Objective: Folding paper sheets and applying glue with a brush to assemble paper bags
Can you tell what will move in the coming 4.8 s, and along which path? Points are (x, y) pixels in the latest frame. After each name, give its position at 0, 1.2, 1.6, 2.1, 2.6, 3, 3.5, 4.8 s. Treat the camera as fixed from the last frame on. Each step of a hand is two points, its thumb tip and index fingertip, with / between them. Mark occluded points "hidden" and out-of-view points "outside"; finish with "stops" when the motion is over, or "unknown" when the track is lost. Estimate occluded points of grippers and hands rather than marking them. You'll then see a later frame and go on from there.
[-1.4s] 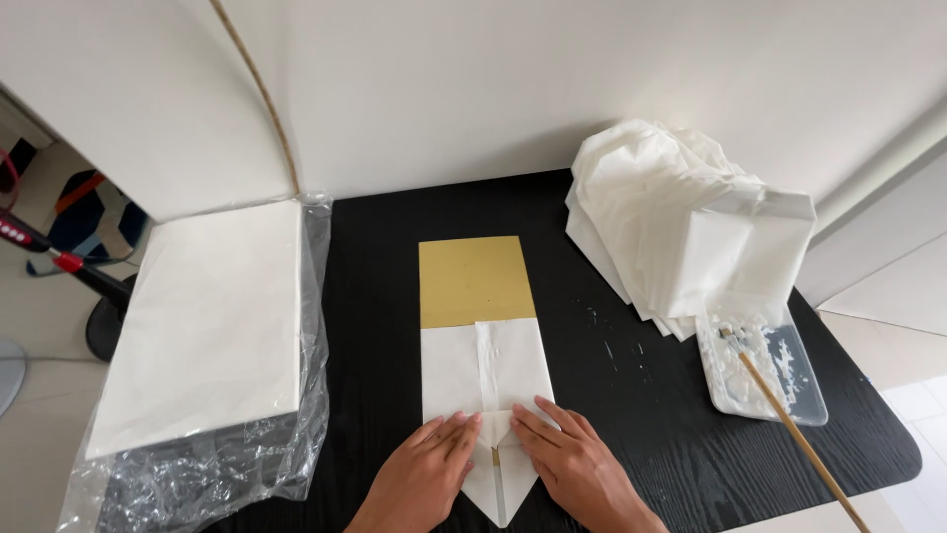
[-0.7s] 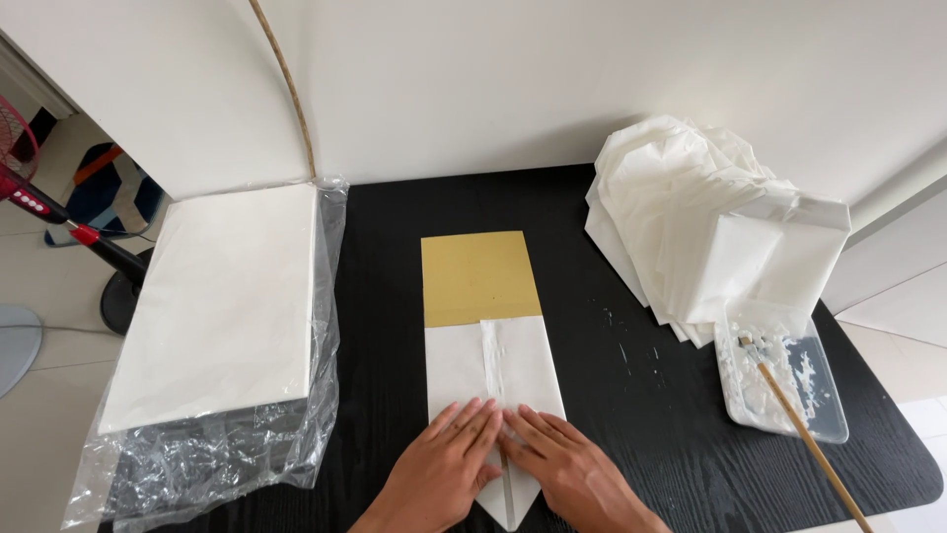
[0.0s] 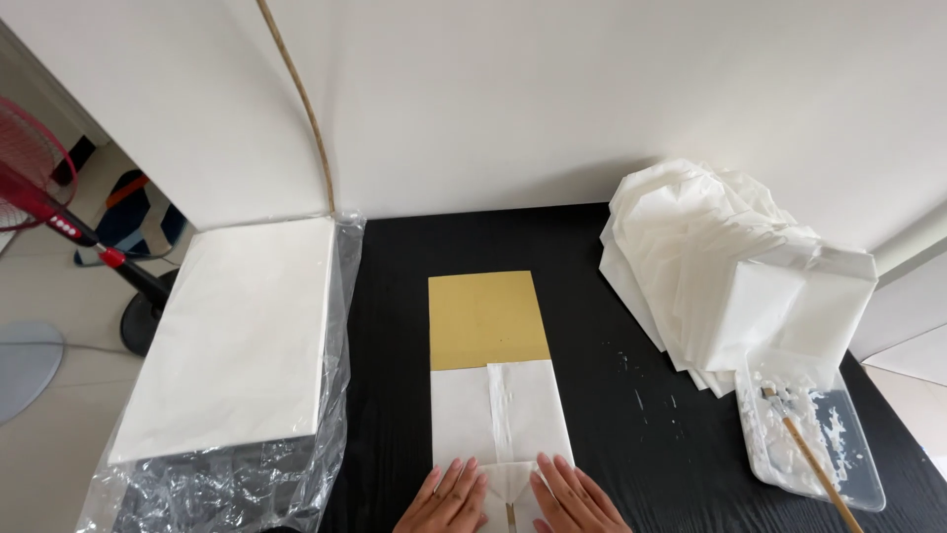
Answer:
white paper bag: (500, 444) (500, 460) (505, 459) (499, 463) (503, 495) (498, 509) outside (516, 471)
left hand: (483, 514)/(483, 477) outside/(524, 478) outside/(528, 483) outside/(526, 482) outside outside outside outside/(482, 522)
right hand: (536, 519)/(530, 477) outside/(549, 468) outside/(535, 482) outside/(534, 484) outside outside outside outside

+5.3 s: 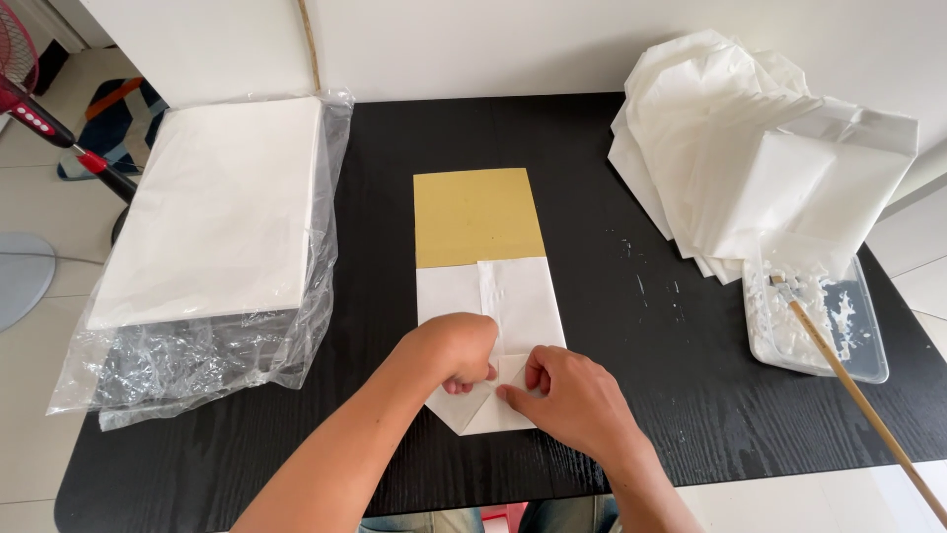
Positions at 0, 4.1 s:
left hand: (470, 374)/(473, 391) (499, 432)/(521, 436)
right hand: (507, 393)/(537, 396) outside

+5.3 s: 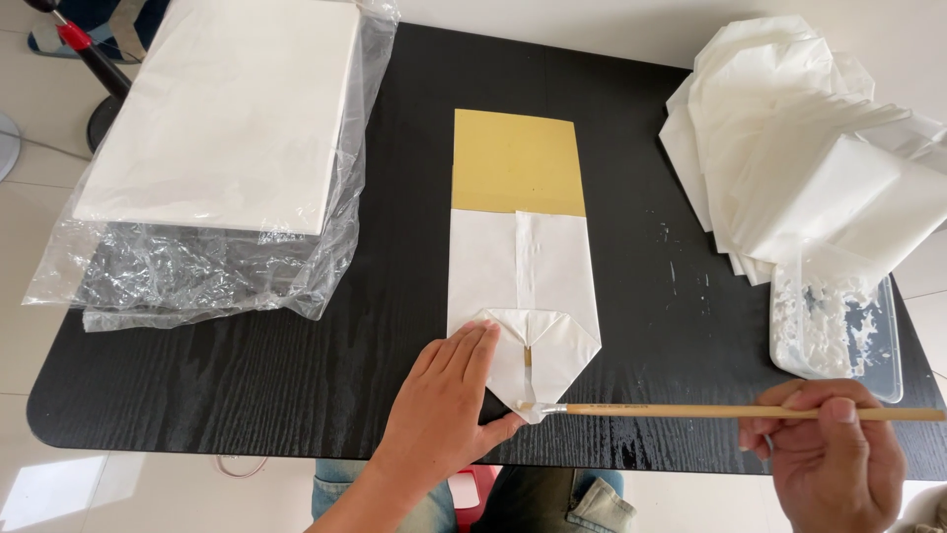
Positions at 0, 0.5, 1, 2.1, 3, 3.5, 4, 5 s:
wooden-handled glue brush: (737, 412) (714, 400) (688, 391) (747, 416) (751, 461) (702, 423) (724, 427) (735, 425)
left hand: (524, 415)/(496, 331) (527, 419)/(497, 331) (523, 419)/(496, 326) (519, 416)/(499, 325) (525, 418)/(508, 329) (525, 417)/(505, 329) (521, 419)/(530, 344) (524, 415)/(533, 356)
right hand: (835, 406)/(794, 411) (805, 388)/(768, 401) (781, 379)/(741, 393) (854, 419)/(808, 424) (871, 463)/(824, 476) (811, 413)/(772, 433) (840, 414)/(804, 434) (849, 419)/(809, 440)

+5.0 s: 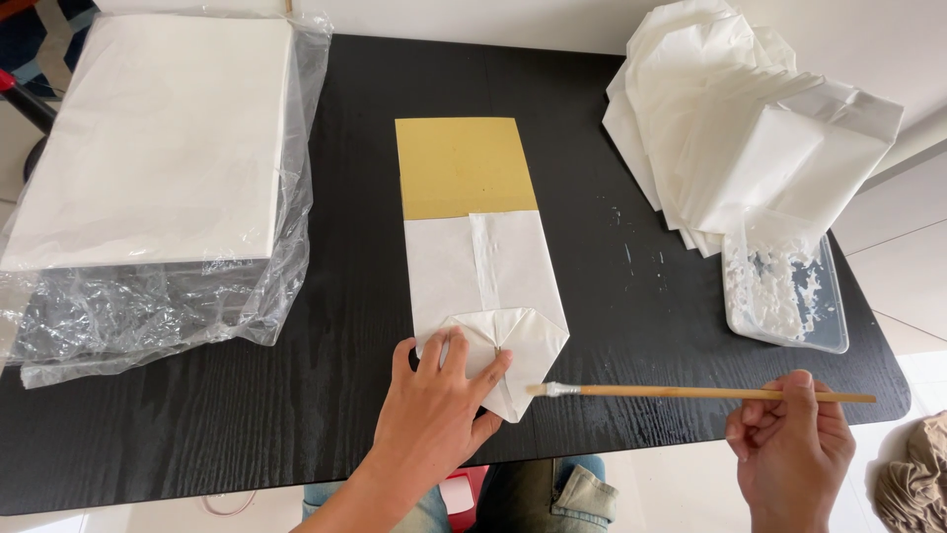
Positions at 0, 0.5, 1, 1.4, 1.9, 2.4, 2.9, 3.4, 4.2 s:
wooden-handled glue brush: (701, 392) (712, 389) (728, 393) (727, 392) (681, 383) (687, 373) (703, 372) (654, 369) (712, 396)
left hand: (499, 412)/(502, 352) (499, 410)/(503, 353) (499, 411)/(502, 350) (499, 413)/(502, 352) (497, 413)/(500, 351) (503, 420)/(499, 323) (501, 420)/(480, 320) (499, 420)/(473, 319) (500, 413)/(510, 350)
right hand: (803, 373)/(768, 397) (819, 370)/(778, 395) (837, 379)/(793, 399) (835, 373)/(794, 396) (780, 353)/(755, 379) (784, 340)/(754, 367) (791, 337)/(757, 367) (734, 333)/(708, 362) (809, 372)/(780, 394)

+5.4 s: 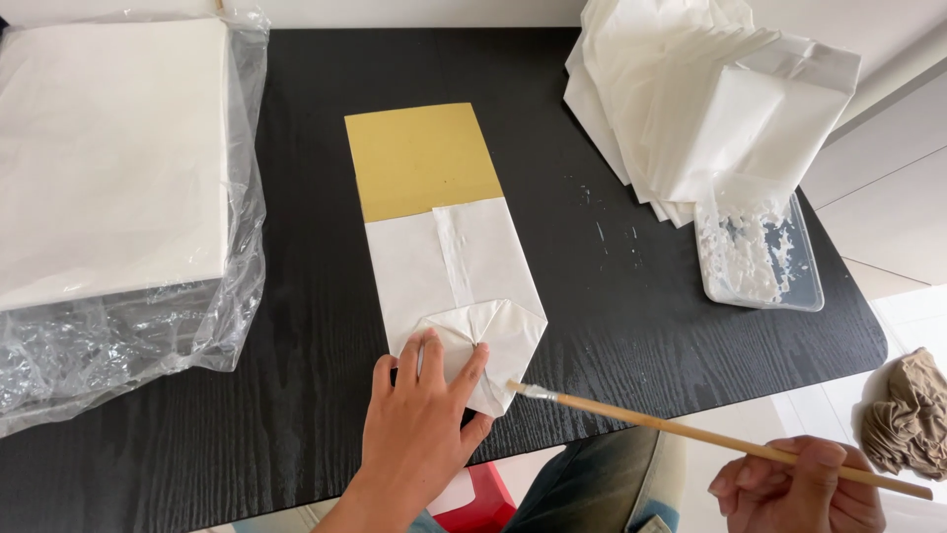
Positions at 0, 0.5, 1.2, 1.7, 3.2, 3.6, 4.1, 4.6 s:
wooden-handled glue brush: (718, 440) (721, 437) (707, 441) (705, 423) (674, 379) (684, 363) (651, 352) (642, 353)
left hand: (489, 410)/(481, 349) (488, 414)/(481, 348) (490, 411)/(480, 349) (490, 412)/(481, 346) (496, 416)/(447, 320) (493, 413)/(448, 320) (495, 413)/(443, 318) (497, 417)/(440, 319)
right hand: (832, 434)/(772, 451) (831, 432)/(777, 455) (813, 428)/(759, 455) (815, 416)/(763, 437) (762, 341)/(733, 375) (772, 327)/(740, 361) (730, 310)/(708, 343) (721, 301)/(700, 338)

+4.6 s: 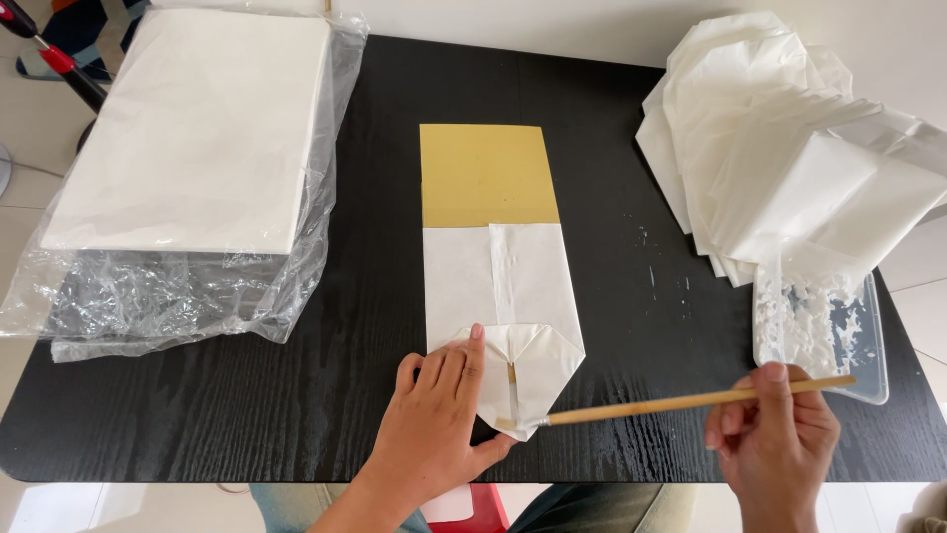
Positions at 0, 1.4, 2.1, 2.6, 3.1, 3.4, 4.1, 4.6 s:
white paper bag: (503, 321) (506, 322) (510, 306) (512, 300) (510, 284) (503, 304) (477, 360) (453, 371)
yellow cardboard template: (487, 175) (487, 175) (485, 178) (472, 174) (474, 168) (489, 171) (505, 217) (499, 228)
wooden-handled glue brush: (676, 403) (730, 397) (900, 418) (887, 414) stops
left hand: (517, 436)/(479, 329) (511, 433)/(484, 330) (517, 384)/(490, 296) (530, 368)/(526, 269) (524, 358)/(518, 322) (493, 374)/(504, 379) (505, 409)/(481, 344) (518, 419)/(465, 343)
right hand: (771, 366)/(742, 400) (830, 366)/(804, 404) (928, 454)/(920, 434) (804, 458)/(839, 473) (786, 496)/(849, 518) (597, 434)/(620, 401) (497, 497)/(479, 460) (547, 249)/(557, 230)

